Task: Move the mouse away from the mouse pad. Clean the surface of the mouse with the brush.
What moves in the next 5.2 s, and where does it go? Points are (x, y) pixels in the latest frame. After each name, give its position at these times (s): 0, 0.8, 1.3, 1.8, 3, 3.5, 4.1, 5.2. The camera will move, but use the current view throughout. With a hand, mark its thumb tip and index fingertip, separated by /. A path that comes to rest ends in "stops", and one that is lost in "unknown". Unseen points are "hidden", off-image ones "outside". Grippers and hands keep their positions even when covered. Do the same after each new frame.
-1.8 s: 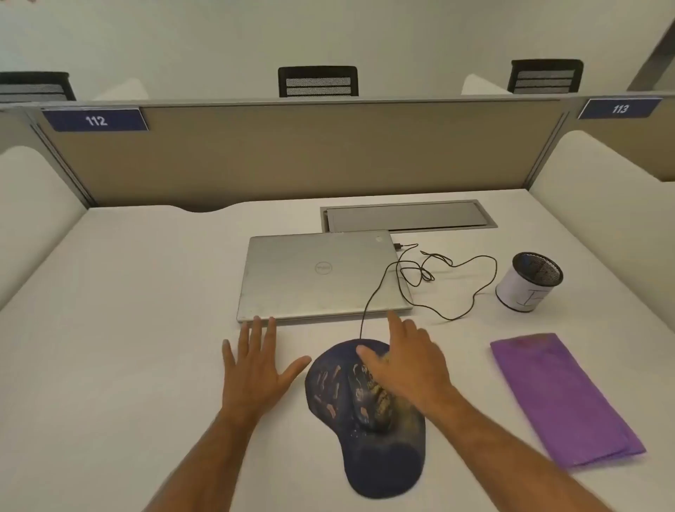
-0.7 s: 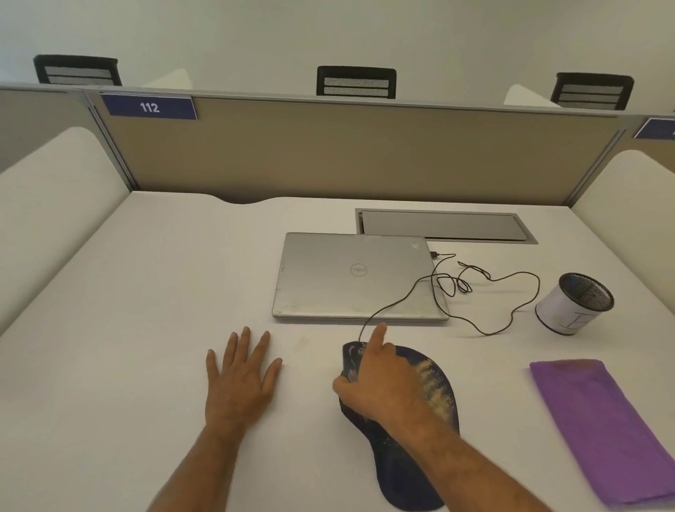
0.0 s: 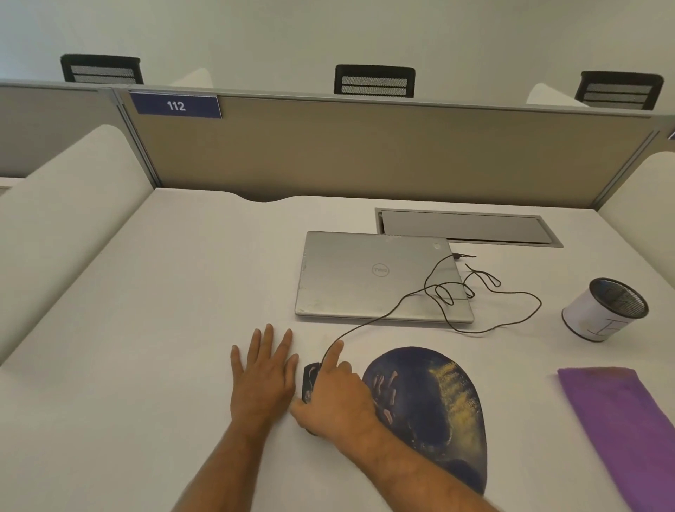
small blue brush: hidden hidden hidden hidden (647, 278) (651, 280) (559, 291) (368, 369)
left hand: (290, 357)/(284, 328) (304, 340)/(282, 317) (441, 322)/(414, 282) (550, 346)/(519, 300) (543, 365)/(500, 335) (556, 370)/(516, 319) (514, 371)/(489, 312) (320, 455)/(315, 358)
right hand: (295, 397)/(340, 335) (340, 344)/(374, 299) (468, 319)/(504, 282) (615, 285)/(620, 286) (658, 274)/(663, 276) (647, 275)/(655, 281) (543, 292)/(544, 286) (365, 368)/(362, 366)

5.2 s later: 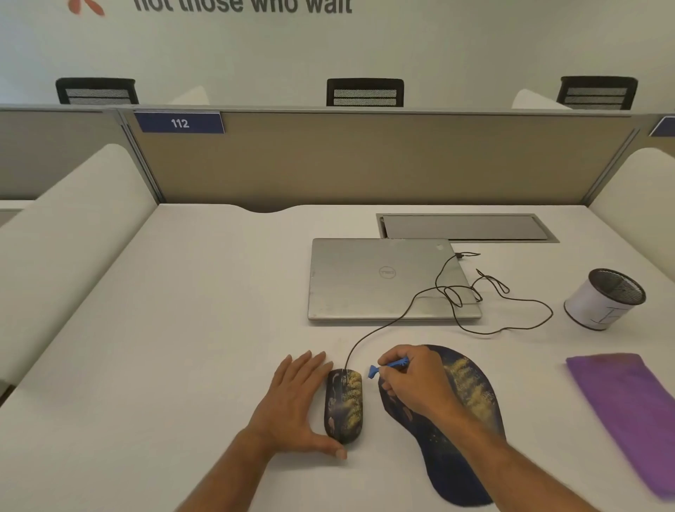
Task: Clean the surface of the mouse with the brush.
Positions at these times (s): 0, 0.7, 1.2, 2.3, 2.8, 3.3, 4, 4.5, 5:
small blue brush: (387, 366) (385, 369) (382, 373) (386, 386) (392, 403) (386, 420) (381, 362) (379, 383) (381, 388)
right hand: (383, 367)/(380, 364) (383, 367)/(378, 366) (381, 372)/(374, 374) (383, 387)/(378, 395) (388, 396)/(384, 404) (382, 420)/(377, 424) (380, 354)/(374, 361) (380, 376)/(375, 386) (381, 383)/(375, 391)

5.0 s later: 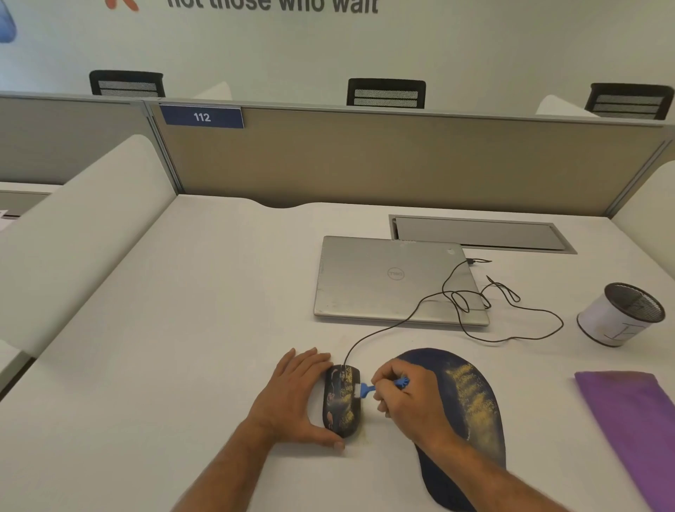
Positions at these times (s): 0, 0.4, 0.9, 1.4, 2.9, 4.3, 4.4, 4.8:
small blue brush: (381, 386) (377, 411) (387, 414) (385, 353) (376, 373) (387, 382) (380, 393) (378, 417)
right hand: (382, 382)/(375, 389) (377, 407)/(371, 413) (382, 401)/(376, 406) (381, 352)/(378, 347) (376, 368)/(370, 375) (385, 379)/(377, 382) (379, 389)/(371, 392) (373, 412)/(367, 415)

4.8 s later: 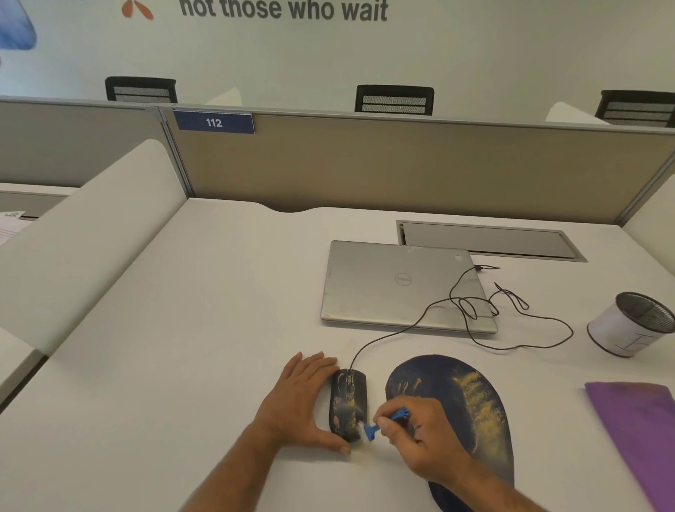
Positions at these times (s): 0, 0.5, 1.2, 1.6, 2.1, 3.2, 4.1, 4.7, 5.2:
small blue brush: (385, 422) (386, 388) (369, 362) (367, 374) (373, 375) (374, 436) (386, 413) (390, 428) (370, 365)
right hand: (380, 418)/(374, 421) (385, 384)/(379, 384) (366, 354)/(362, 357) (363, 365)/(359, 372) (369, 377)/(363, 380) (368, 437)/(359, 434) (383, 427)/(371, 417) (383, 420)/(375, 418) (366, 365)/(357, 362)

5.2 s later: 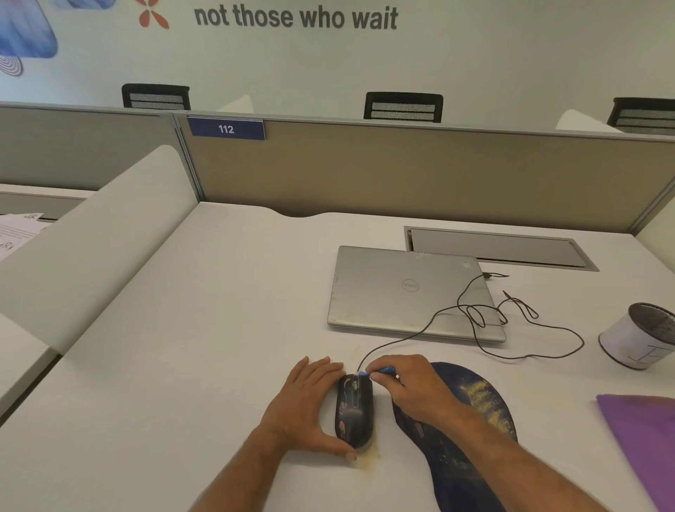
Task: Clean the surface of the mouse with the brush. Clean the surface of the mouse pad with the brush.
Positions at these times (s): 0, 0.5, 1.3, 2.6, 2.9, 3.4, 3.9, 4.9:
small blue brush: (377, 372) (378, 399) (384, 433) (520, 399) (534, 391) (489, 375) (496, 380) (489, 375)
left hand: (357, 450)/(347, 370) (357, 451)/(346, 369) (357, 450)/(346, 369) (465, 411)/(433, 355) (451, 387)/(440, 353) stops
right hand: (373, 371)/(364, 368) (375, 399)/(367, 399) (382, 451)/(372, 441) (513, 402)/(508, 391) (527, 391)/(522, 381) (488, 375)/(481, 371) (489, 371)/(485, 377) (489, 376)/(485, 387)

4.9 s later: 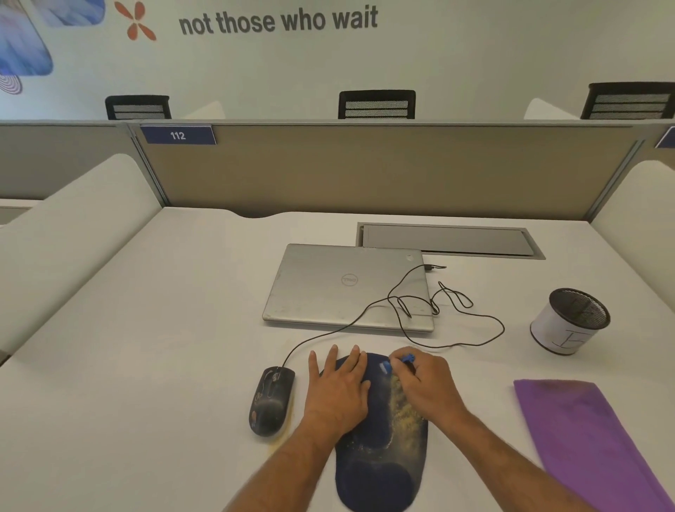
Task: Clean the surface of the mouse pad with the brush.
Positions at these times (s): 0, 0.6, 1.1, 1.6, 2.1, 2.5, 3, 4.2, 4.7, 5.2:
small blue brush: (397, 362) (399, 361) (409, 357) (408, 365) (417, 375) (420, 372) (425, 359) (419, 361) (419, 359) (416, 366)
right hand: (396, 363)/(391, 375) (400, 358)/(396, 372) (408, 353)/(401, 363) (405, 362)/(399, 371) (415, 365)/(408, 375) (417, 361)/(413, 375) (419, 355)/(414, 362) (416, 359)/(412, 371) stops

